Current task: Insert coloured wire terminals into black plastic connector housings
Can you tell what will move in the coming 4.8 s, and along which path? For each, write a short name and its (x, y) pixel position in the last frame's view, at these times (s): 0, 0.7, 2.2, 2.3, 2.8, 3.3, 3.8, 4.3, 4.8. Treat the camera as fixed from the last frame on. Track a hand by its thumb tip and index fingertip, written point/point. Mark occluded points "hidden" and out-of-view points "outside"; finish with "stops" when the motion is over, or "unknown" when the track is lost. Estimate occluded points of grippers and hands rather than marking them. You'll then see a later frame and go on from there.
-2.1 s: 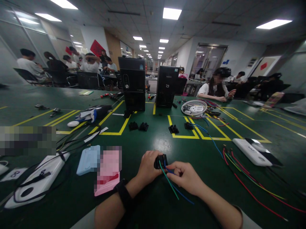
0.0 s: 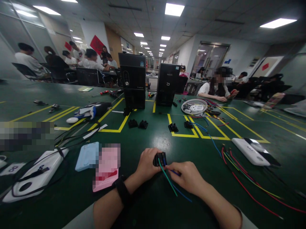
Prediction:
blue wire with terminal: (174, 171) (177, 168) (168, 168) (168, 168) (168, 168) (168, 165) (171, 166) (166, 166) (172, 165)
right hand: (171, 172)/(168, 172) (172, 167)/(167, 165) (166, 169)/(170, 182) (166, 170)/(170, 182) (166, 169)/(172, 181) (167, 168)/(173, 180) (174, 167)/(180, 175) (165, 172)/(169, 179) (174, 167)/(180, 175)

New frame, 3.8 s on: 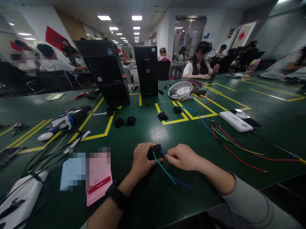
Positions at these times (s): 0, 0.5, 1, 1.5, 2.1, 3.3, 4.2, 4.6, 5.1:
right hand: (167, 156)/(175, 162) (159, 164)/(165, 168) (168, 156)/(175, 162) (163, 162)/(170, 167) (170, 153)/(177, 159) (167, 157)/(174, 161) (167, 156)/(174, 160) (165, 159)/(171, 163) (168, 154)/(176, 160)

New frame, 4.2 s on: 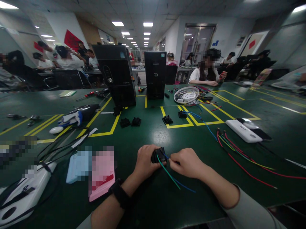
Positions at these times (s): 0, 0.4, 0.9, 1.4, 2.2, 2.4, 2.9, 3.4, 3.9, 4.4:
right hand: (170, 160)/(177, 165) (168, 162)/(174, 168) (172, 158)/(180, 164) (169, 161)/(176, 167) (172, 157)/(179, 164) (169, 160)/(176, 167) (171, 158)/(177, 166) (165, 164)/(169, 170) (167, 163)/(173, 170) (172, 157)/(179, 164)

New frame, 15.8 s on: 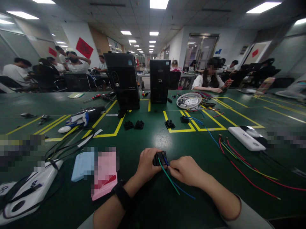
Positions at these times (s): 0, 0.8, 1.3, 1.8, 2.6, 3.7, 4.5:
blue wire with terminal: (170, 165) (172, 159) (172, 163) (170, 165) (169, 161) (168, 163) (169, 165)
right hand: (171, 167)/(177, 172) (174, 161)/(181, 168) (174, 165)/(181, 170) (172, 167)/(178, 172) (170, 163)/(174, 169) (169, 166)/(173, 171) (170, 168)/(176, 173)

